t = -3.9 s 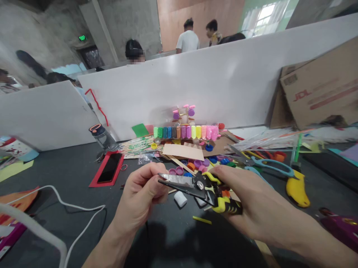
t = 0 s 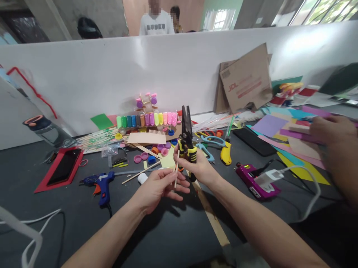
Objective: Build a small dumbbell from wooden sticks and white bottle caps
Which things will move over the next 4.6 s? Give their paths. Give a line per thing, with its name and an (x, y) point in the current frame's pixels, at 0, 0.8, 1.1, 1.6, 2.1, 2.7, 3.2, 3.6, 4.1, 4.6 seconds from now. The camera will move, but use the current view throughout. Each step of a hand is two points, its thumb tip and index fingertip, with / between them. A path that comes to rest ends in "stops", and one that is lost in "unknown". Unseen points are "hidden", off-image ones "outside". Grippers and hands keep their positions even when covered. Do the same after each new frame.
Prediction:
yellow and black pliers: (187, 141) (188, 141) (189, 141) (179, 151) (172, 167) (172, 168) (172, 162) (170, 168) (174, 163) (171, 168)
longer wooden stick: (177, 167) (176, 168) (178, 168) (181, 186) (138, 155) (140, 155) (139, 155) (138, 155) stops
left hand: (183, 171)/(185, 180) (183, 172)/(184, 182) (185, 175)/(186, 184) (186, 176)/(179, 181) (143, 154)/(141, 153) (145, 155)/(137, 162) (143, 150)/(138, 153) (141, 153)/(136, 157) (139, 152)/(136, 154) (137, 155)/(138, 152)
right hand: (175, 158)/(176, 153) (174, 157)/(175, 153) (175, 158)/(175, 154) (172, 167)/(173, 158) (169, 174)/(171, 156) (174, 175)/(172, 161) (171, 173)/(171, 161) (170, 175)/(171, 162) (173, 172)/(175, 164) (177, 174)/(176, 168)

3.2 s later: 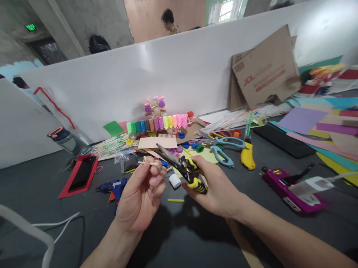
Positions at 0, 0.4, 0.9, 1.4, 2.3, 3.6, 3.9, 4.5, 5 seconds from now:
right hand: (185, 183)/(185, 170) (184, 185)/(184, 171) (188, 182)/(189, 174) (192, 185)/(191, 177) (192, 184)/(194, 181) (193, 186)/(190, 177) (194, 182)/(195, 179) (193, 185)/(192, 180) (191, 184)/(189, 174)

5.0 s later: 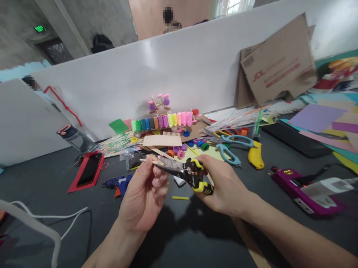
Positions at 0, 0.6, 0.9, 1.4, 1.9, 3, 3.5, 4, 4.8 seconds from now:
yellow and black pliers: (190, 174) (196, 174) (192, 175) (198, 175) (191, 176) (195, 175) (193, 177) stops
right hand: (197, 182)/(196, 172) (200, 180)/(200, 176) (199, 185)/(196, 175) (197, 182)/(196, 173) (201, 184)/(199, 180) (198, 181)/(198, 174) stops

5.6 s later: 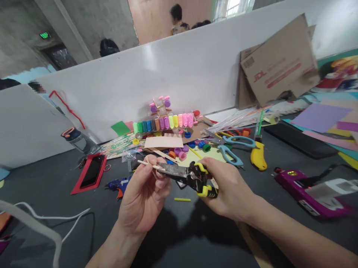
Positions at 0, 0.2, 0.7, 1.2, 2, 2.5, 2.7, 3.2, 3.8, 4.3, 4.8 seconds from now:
yellow and black pliers: (194, 178) (195, 177) (194, 177) (196, 163) (223, 177) (216, 209) stops
short wooden stick: hidden hidden hidden (155, 170) (171, 172) (181, 173) (159, 173) (147, 168) (160, 164) (167, 163) (167, 164)
longer wooden stick: (150, 165) (151, 165) (150, 163) (151, 159) (148, 150) (184, 167) (154, 155) (138, 149) (165, 152) (171, 153) (171, 153)
left hand: (156, 166)/(152, 164) (157, 166)/(151, 167) (157, 166)/(152, 166) (157, 154)/(159, 158) (158, 154)/(161, 156) (190, 179)/(193, 182) (164, 161)/(169, 166) (149, 157)/(156, 159) (171, 162)/(171, 164) (169, 161)/(170, 157) (174, 164)/(175, 170)
right hand: (202, 186)/(199, 176) (206, 184)/(203, 179) (202, 186)/(201, 179) (197, 174)/(199, 169) (225, 183)/(234, 179) (184, 169)/(182, 169) (178, 159)/(177, 161) (187, 156)/(187, 151) (161, 158)/(166, 161) (167, 155)/(169, 159) (166, 157)/(170, 159)

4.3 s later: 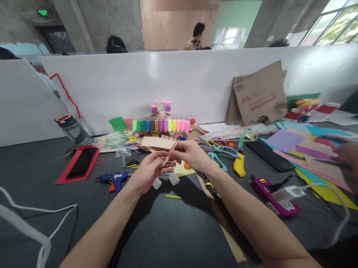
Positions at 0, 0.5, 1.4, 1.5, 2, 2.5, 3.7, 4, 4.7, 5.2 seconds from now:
yellow and black pliers: (211, 188) (211, 188) (211, 188) (211, 188) (211, 188) (211, 188) (213, 185) (214, 184) (221, 175) (200, 172)
short wooden stick: (167, 159) (167, 160) (168, 162) (167, 162) hidden hidden hidden hidden hidden (173, 172)
longer wooden stick: (171, 151) (172, 150) (174, 150) (174, 150) (171, 151) (171, 152) (169, 150) (169, 149) (170, 152) (178, 159)
left hand: (170, 158)/(169, 155) (174, 160)/(173, 166) (173, 162)/(172, 169) (172, 161)/(172, 169) (175, 161)/(172, 168) (174, 161)/(173, 167) (172, 157)/(174, 161) (170, 158)/(174, 161) (170, 160)/(174, 167) (177, 167)/(180, 175)
right hand: (168, 152)/(169, 156) (168, 153)/(170, 156) (169, 152)/(173, 156) (169, 152)/(172, 156) (166, 156)/(170, 159) (167, 155)/(170, 159) (224, 201)/(219, 183) (221, 195)/(217, 176) (228, 189)/(212, 165) (208, 184)/(188, 166)

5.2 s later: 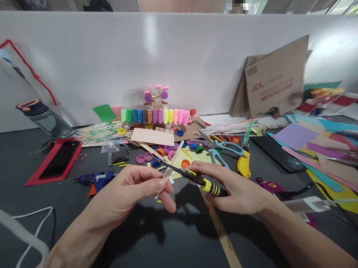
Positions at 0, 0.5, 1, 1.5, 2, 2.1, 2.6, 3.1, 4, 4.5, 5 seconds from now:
yellow and black pliers: (200, 182) (201, 184) (201, 186) (199, 184) (199, 185) (200, 186) (200, 188) (201, 189) (197, 185) (198, 185) (201, 183)
short wooden stick: (162, 186) (167, 189) (168, 190) hidden hidden hidden (166, 191) (167, 192) hidden hidden hidden
longer wooden stick: (171, 167) (175, 171) (176, 172) (175, 172) (174, 174) (175, 173) (177, 173) (178, 175) (175, 171) (175, 171) (173, 167)
left hand: (169, 180)/(173, 190) (174, 182)/(178, 196) (177, 184)/(179, 199) (175, 180)/(170, 184) (173, 179)/(168, 192) (174, 178)/(169, 192) (173, 182)/(171, 189) (176, 182)/(174, 190) (171, 175)/(167, 189) (173, 174)/(169, 189) (169, 172)/(165, 186)
right hand: (210, 194)/(185, 170) (210, 196)/(185, 180) (211, 197)/(188, 171) (207, 195)/(189, 169) (205, 198)/(188, 172) (206, 198)/(187, 173) (208, 202)/(187, 181) (209, 202)/(188, 178) (203, 198)/(188, 172) (203, 198)/(188, 173) (203, 194)/(191, 168)

